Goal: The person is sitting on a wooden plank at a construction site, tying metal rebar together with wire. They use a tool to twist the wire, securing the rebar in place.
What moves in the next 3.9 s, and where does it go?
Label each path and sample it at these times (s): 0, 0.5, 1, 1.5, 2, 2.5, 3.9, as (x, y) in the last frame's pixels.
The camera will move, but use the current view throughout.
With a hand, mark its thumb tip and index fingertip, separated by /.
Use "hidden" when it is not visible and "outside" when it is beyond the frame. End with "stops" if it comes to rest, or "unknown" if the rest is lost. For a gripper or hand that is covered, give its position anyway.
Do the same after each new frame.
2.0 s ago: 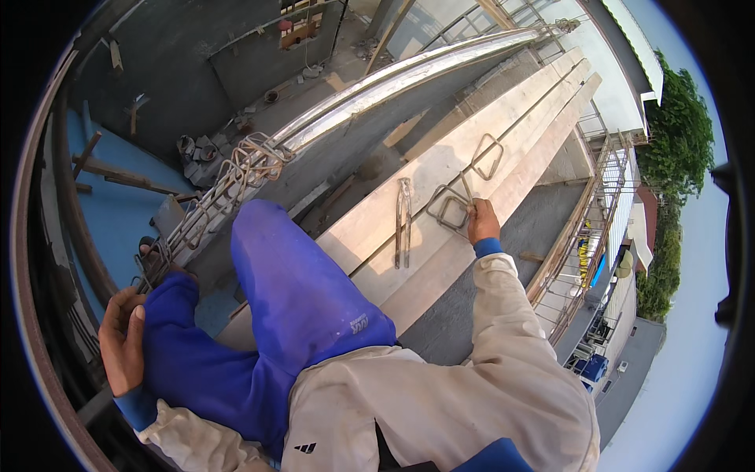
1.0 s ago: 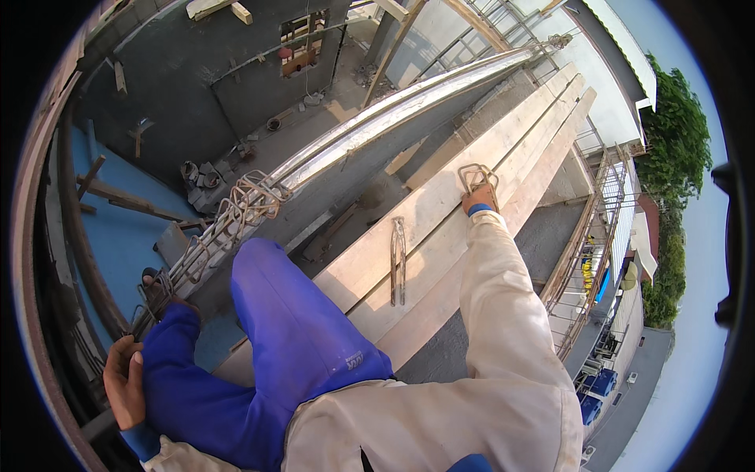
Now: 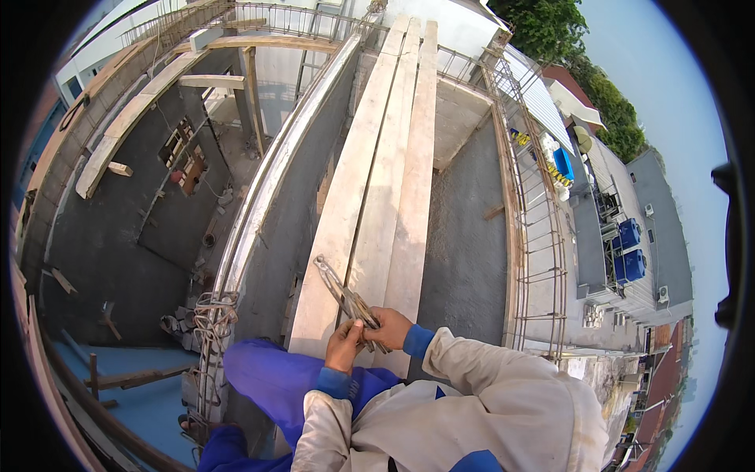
bunch of steel stirrups: (361, 319) (361, 314) (356, 323) (354, 323) (348, 323) (352, 323) (343, 332)
left hand: (358, 322)/(364, 322) (357, 333)/(355, 323) (360, 329)/(357, 320) (349, 329)/(348, 324) (346, 327)/(342, 329) (350, 327)/(344, 318) (336, 323)/(338, 312)
right hand: (361, 333)/(364, 327) (351, 302)/(357, 305) (349, 322)/(352, 321) (346, 326)/(352, 325) (352, 339)/(355, 333) (352, 326)/(350, 321) (348, 346)/(348, 333)

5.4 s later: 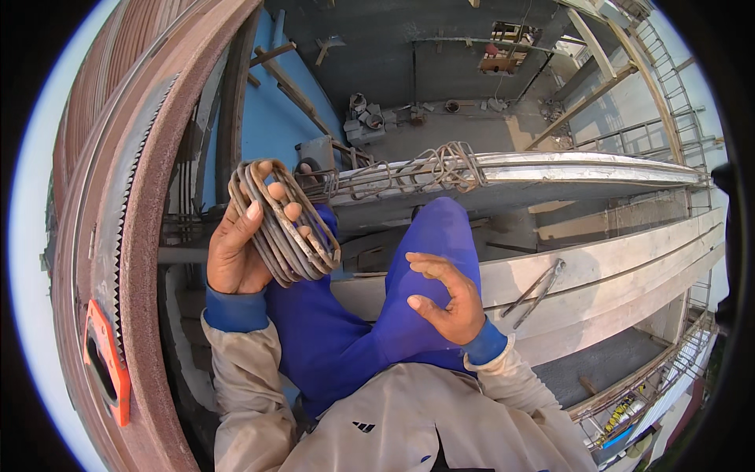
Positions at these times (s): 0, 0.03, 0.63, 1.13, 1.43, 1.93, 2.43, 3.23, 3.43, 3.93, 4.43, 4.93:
bunch of steel stirrups: (284, 222) (271, 217) (230, 226) (223, 208) (190, 214) (168, 234) (184, 233) (186, 231) (185, 230) (180, 231) (181, 227) (189, 230)
bundle of long rebar rods: (395, 177) (395, 177) (395, 177) (395, 177) (395, 177) (395, 177) (335, 213) (334, 219) (331, 220) (320, 228) (315, 221) (314, 222)
left hand: (258, 210)/(273, 168) (238, 207)/(251, 162) (207, 212)/(206, 203) (202, 189)/(205, 186) (176, 195)/(181, 197) (167, 224)/(166, 224) (181, 217)/(172, 223) (181, 220)/(171, 225) (181, 216)/(173, 221) stops
right hand: (412, 303)/(418, 268) (413, 295)/(417, 265) (422, 236)/(423, 236) (428, 230)/(430, 232) (439, 217)/(439, 226) (384, 150)/(388, 141) (373, 191)/(374, 166) (361, 205)/(360, 192) (359, 204)/(359, 191) (354, 207)/(352, 194) (352, 197)/(350, 181) (352, 196)/(350, 182)

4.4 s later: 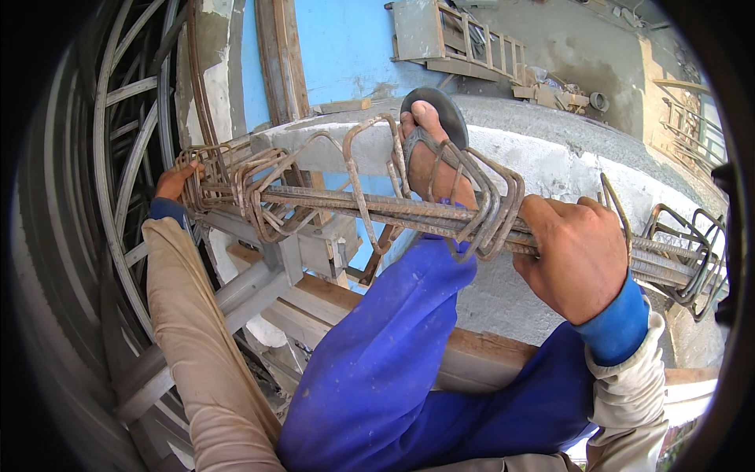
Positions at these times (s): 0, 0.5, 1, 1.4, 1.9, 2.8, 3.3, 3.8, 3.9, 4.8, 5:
bunch of steel stirrups: (212, 179) (225, 177) (248, 166) (294, 170) (309, 165) (303, 161) (377, 187) (383, 164) (382, 174) (459, 182) (459, 182)
bundle of long rebar rods: (436, 216) (435, 217) (446, 197) (451, 196) (474, 185) (480, 183) (484, 209) (507, 195) (504, 200) (528, 182) (526, 180)
left hand: (197, 161)/(199, 168) (203, 162)/(203, 165) (230, 141)/(232, 153) (268, 140)/(271, 154) (282, 152)/(279, 152) (274, 146)/(272, 142) (389, 207)/(364, 164) (363, 190)/(344, 151) (352, 202)/(343, 165) (336, 161)/(364, 157) (322, 152)/(344, 144)
right hand: (530, 255)/(539, 223) (531, 252)/(539, 223) (531, 231)/(539, 200) (527, 221)/(532, 200) (512, 200)/(516, 188) (548, 219)/(554, 187) (554, 249)/(556, 204) (561, 236)/(568, 197) (560, 241)/(567, 202) (561, 220)/(562, 181) (561, 227)/(564, 188)

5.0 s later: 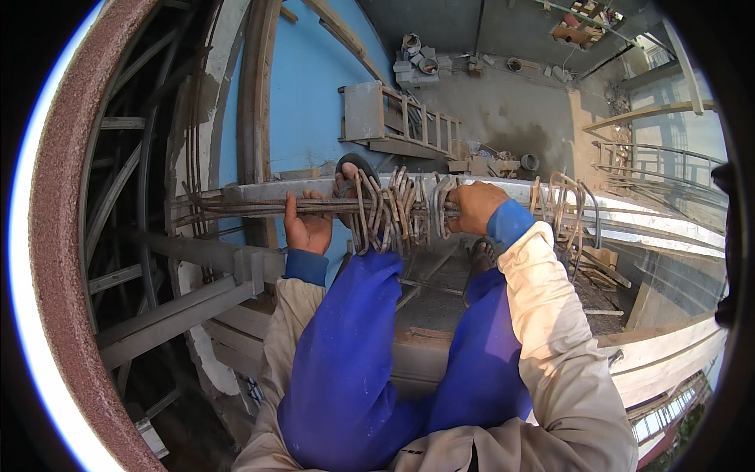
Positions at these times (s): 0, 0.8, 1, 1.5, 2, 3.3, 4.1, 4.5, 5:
bunch of steel stirrups: (380, 212) (466, 194) (544, 213) (558, 212) stops
bundle of long rebar rods: (427, 206) (414, 215) (455, 211) (411, 206) (399, 202) (489, 205) (481, 211) (481, 211) (485, 200)
left hand: (286, 195)/(301, 192) (269, 206)/(284, 202) (271, 201)/(286, 195) (296, 195)/(309, 193) (294, 203)/(309, 205) (390, 193)/(388, 183) (346, 276)/(359, 273) (413, 255)/(422, 250) (495, 209)/(489, 203)
right hand: (455, 231)/(456, 207) (446, 227)/(446, 218) (527, 221)/(523, 203) (451, 207)/(453, 177) (410, 205)/(426, 203) (587, 256)/(598, 247) (571, 293)/(573, 296) (573, 293)/(574, 300) (523, 240)/(530, 233)

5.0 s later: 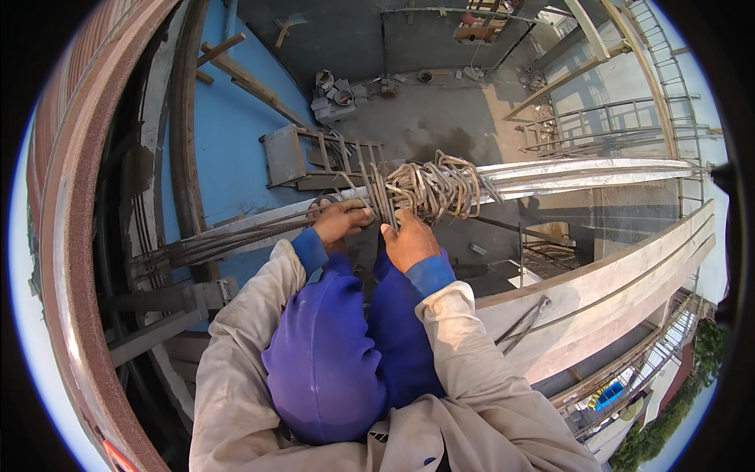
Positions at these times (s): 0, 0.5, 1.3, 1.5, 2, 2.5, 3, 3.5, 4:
bundle of long rebar rods: (354, 203) (340, 212) (367, 200) (367, 198) (358, 199) stops
left hand: (367, 208)/(367, 205) (373, 214)/(379, 206) (352, 225)/(354, 218) (346, 226)/(347, 219) (355, 227)/(357, 220) (341, 231)/(335, 217) (407, 226)/(409, 202) (387, 183)/(390, 185) (374, 197)/(373, 193)
right hand: (388, 224)/(399, 218) (374, 216)/(377, 201) (390, 217)/(403, 221) (383, 218)/(386, 228) (365, 205)/(378, 207) (425, 219)/(433, 223) (416, 222)/(421, 216) (398, 207)/(404, 206) (410, 208)/(414, 207)

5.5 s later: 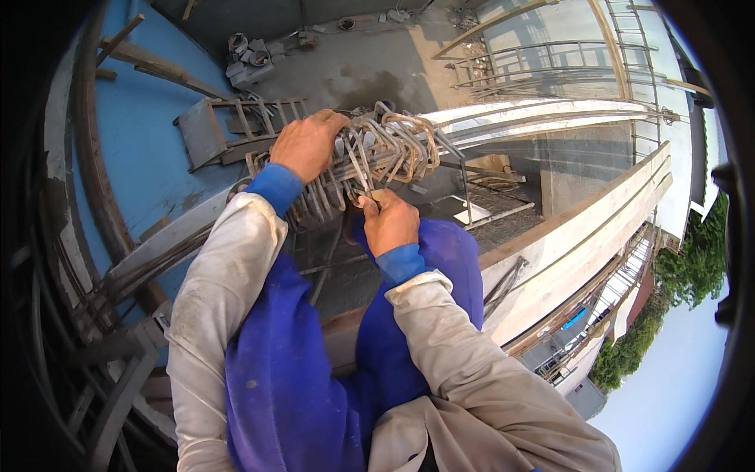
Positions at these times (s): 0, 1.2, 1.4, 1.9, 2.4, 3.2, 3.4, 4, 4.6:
left hand: (326, 136)/(342, 122) (320, 147)/(338, 130) (320, 150)/(336, 137) (325, 162)/(325, 140) (329, 153)/(329, 138) (401, 168)/(398, 155) (416, 176)/(408, 160) (404, 164)/(403, 167) (392, 167)/(394, 165)
right hand: (363, 198)/(372, 200) (351, 193)/(364, 187) (353, 193)/(367, 183) (347, 179)/(358, 176) (394, 165)/(405, 157) (438, 158)/(445, 135) (414, 168)/(414, 142) (418, 160)/(412, 152) (402, 151)/(402, 147)

